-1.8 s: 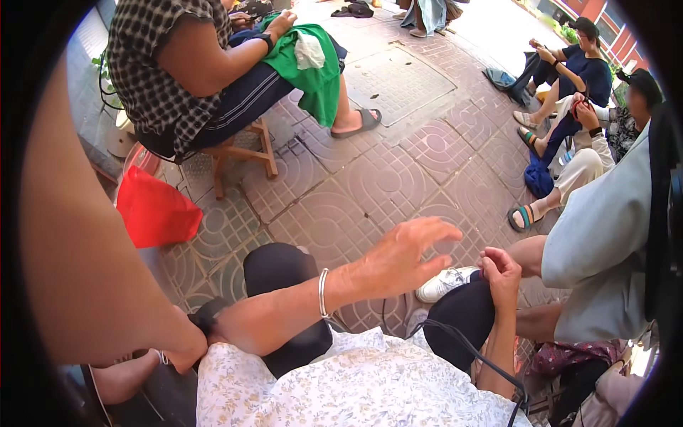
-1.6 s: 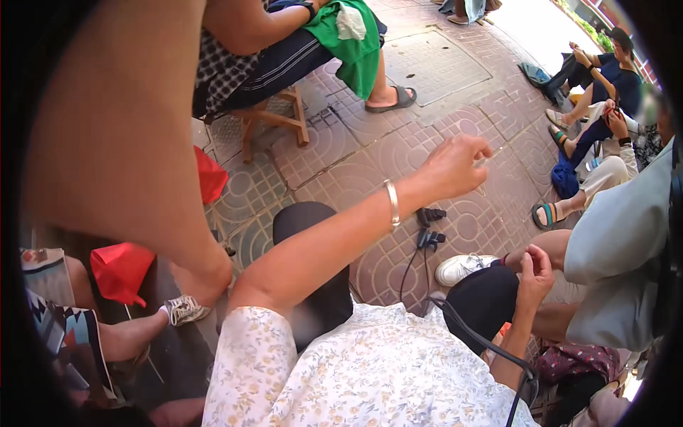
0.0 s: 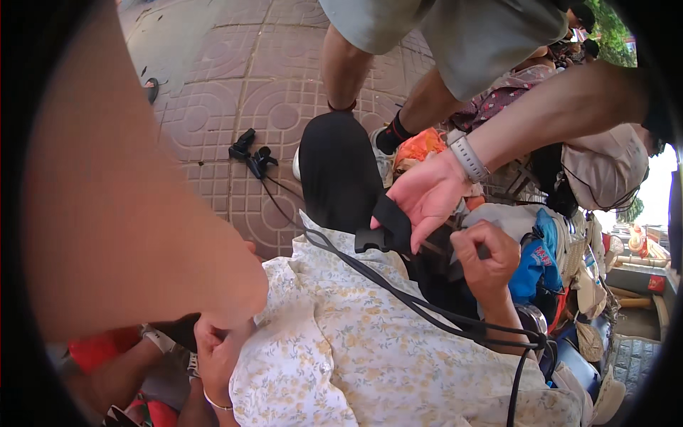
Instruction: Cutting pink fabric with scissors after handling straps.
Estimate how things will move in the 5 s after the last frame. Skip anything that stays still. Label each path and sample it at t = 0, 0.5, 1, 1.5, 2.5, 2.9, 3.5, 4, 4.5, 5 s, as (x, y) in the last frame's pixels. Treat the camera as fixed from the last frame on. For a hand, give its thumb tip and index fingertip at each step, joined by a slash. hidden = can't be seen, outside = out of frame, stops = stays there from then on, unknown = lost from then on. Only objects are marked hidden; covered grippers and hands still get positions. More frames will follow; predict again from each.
black belt strap with buckle: (386, 226) (237, 294) (252, 262) (261, 288) (300, 279) (304, 271) (275, 279) (245, 291) (423, 219) (421, 160)
left hand: (241, 324)/(234, 310) (238, 309)/(239, 289) (253, 281)/(237, 260) (276, 307)/(246, 271) (290, 300)/(260, 250) (270, 280)/(236, 245) (276, 288)/(277, 280) (240, 292)/(242, 282) (163, 414)/(160, 398) outside
right hand: (457, 216)/(462, 217) (366, 257)/(361, 230) (324, 246)/(315, 251) (322, 221)/(312, 228) (303, 284)/(287, 276) (302, 287)/(285, 276) (311, 273)/(308, 258) (328, 263)/(327, 248) (461, 176)/(423, 179) (477, 104)/(433, 105)

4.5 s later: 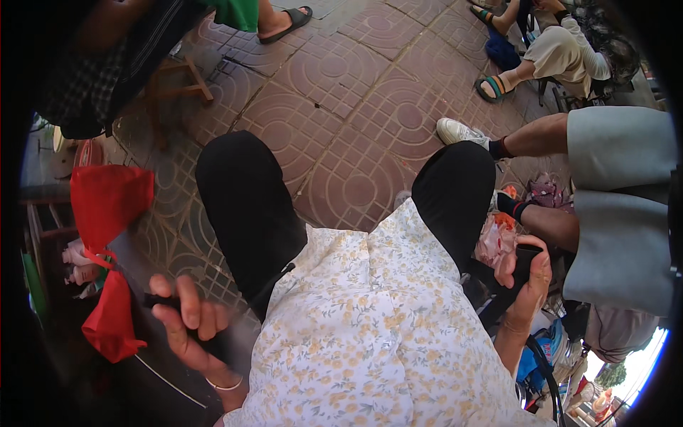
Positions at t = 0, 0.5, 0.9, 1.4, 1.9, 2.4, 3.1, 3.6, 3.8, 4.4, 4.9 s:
black belt strap with buckle: (518, 267) (559, 228) (339, 227) (371, 247) (378, 258) (377, 255) (375, 260) (375, 268) stops
left hand: (159, 305)/(169, 287) (82, 319)/(80, 297) (351, 225)/(351, 217) (372, 255)/(372, 223) (388, 271)/(380, 218) (389, 269)/(384, 213) (403, 284)/(373, 192) (320, 223)/(316, 184) (320, 212)/(318, 172) (306, 197)/(314, 157) (219, 210)/(241, 120)
right hand: (546, 254)/(518, 240) (580, 212)/(553, 194) (394, 207)/(378, 219) (391, 238)/(384, 227) (386, 260)/(387, 235) (394, 239)/(386, 230) (381, 240)/(365, 231) (424, 209)/(410, 204) (444, 234)/(439, 223) (439, 302)/(438, 302) (572, 269)/(573, 260)

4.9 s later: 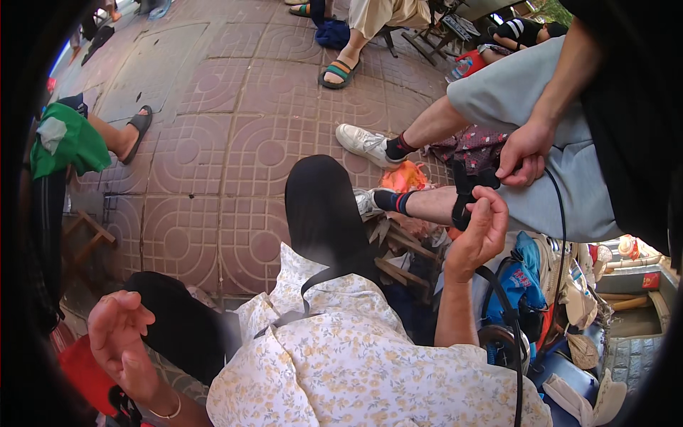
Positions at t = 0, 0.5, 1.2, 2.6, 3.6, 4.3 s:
black wrist camera with strap: (473, 187) (473, 187) (473, 187) (268, 186) (247, 182) (235, 184)
left hand: (130, 362)/(110, 291) (161, 284)/(155, 234) (278, 244)/(269, 202) (264, 213)/(258, 206) (211, 175)/(199, 154) (220, 182)/(216, 168)
right hand: (484, 202)/(481, 191) (466, 204)/(471, 199) (436, 151)/(421, 136) (283, 215)/(270, 203) (249, 188)/(228, 166) (222, 204)/(201, 190)

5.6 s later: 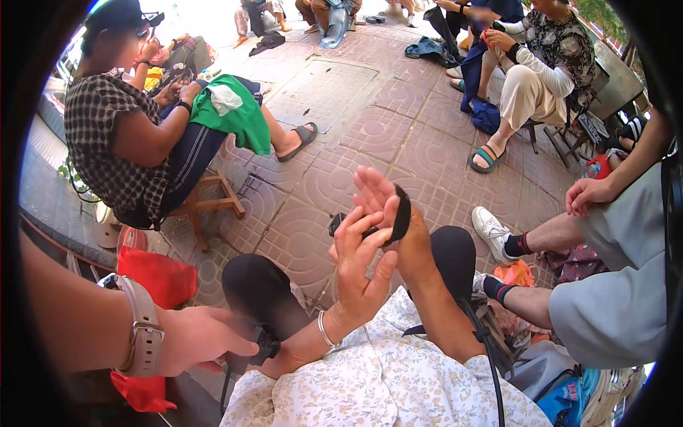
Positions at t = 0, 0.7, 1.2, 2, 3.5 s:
black wrist camera with strap: (376, 221) (395, 230) (394, 240) (392, 217) (395, 239)
left hand: (396, 252)/(390, 235) (380, 214)/(383, 197) (378, 229)/(383, 219) (366, 225)/(357, 206) (385, 279)/(382, 253)
right hand: (391, 201)/(368, 172) (420, 190)/(388, 157) (414, 194)/(371, 160) (355, 220)/(355, 189) (342, 202)/(342, 186)

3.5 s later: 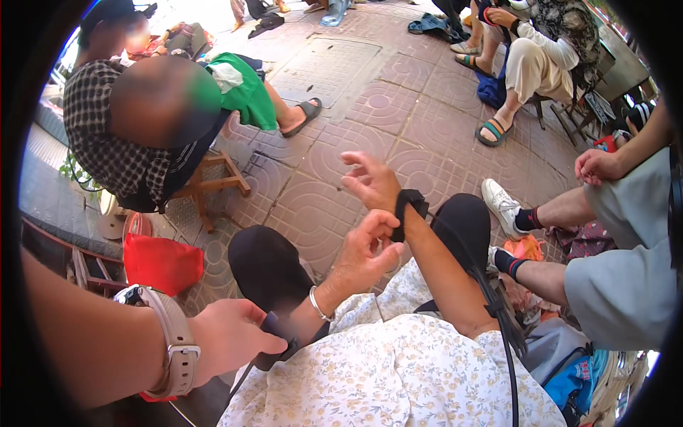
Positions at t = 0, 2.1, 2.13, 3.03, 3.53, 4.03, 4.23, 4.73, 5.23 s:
black wrist camera with strap: (410, 208) (410, 215) (410, 215) (414, 216) (412, 224) (409, 238) (407, 244) (419, 232) (415, 224)
left hand: (400, 249)/(397, 222) (397, 233)/(383, 213) (396, 233)/(383, 212) (400, 233)/(397, 231) (397, 237)/(396, 240) (390, 216)/(386, 193) (404, 230)/(405, 220) (402, 243)/(402, 235) (411, 250)/(412, 234)
right hand: (354, 171)/(353, 156) (371, 174)/(372, 168) (371, 176)/(371, 170) (376, 182)/(375, 175) (372, 199)/(372, 198) (354, 236)/(352, 229) (358, 246)/(353, 236) (366, 222)/(369, 219) (366, 198)/(366, 199)

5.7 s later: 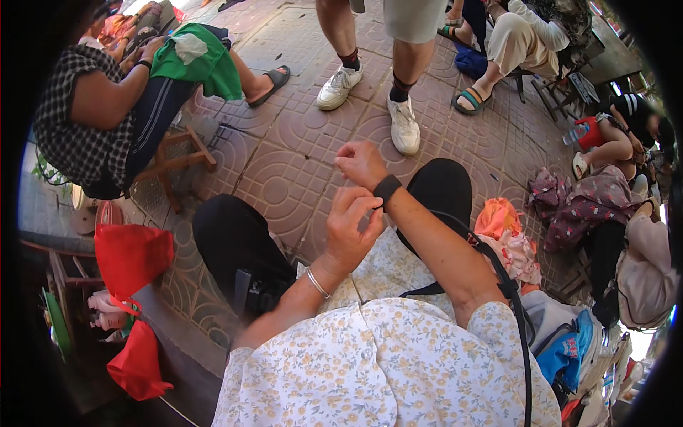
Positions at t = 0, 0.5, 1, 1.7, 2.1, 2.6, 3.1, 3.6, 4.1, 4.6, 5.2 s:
black wrist camera with strap: (386, 190) (391, 196) (353, 279) (343, 228) (358, 235) (369, 251) (371, 268) (364, 267) (351, 266) (347, 264) (340, 282)
black wrist camera with strap: (256, 294) (256, 294) (241, 279) (267, 246) (263, 242) (279, 252) (276, 255) (264, 262) (257, 259) (260, 254) (228, 265)
left hand: (374, 212)/(375, 202) (416, 239)/(413, 230) (419, 171)/(419, 173) (241, 82)/(249, 83) (276, 234)/(261, 208) (279, 240)/(272, 237) (259, 233)/(265, 238) (251, 230)/(253, 236) (205, 231)/(218, 235) (236, 237)/(239, 233) (235, 269)/(236, 256)
right hand: (337, 160)/(337, 160) (323, 179)/(318, 171) (286, 293)/(262, 268) (267, 215)/(261, 213) (268, 237)/(264, 215) (286, 251)/(274, 226) (298, 241)/(290, 224) (284, 245)/(291, 241) (296, 231)/(297, 231) (292, 206)/(290, 212) (239, 274)/(245, 268)

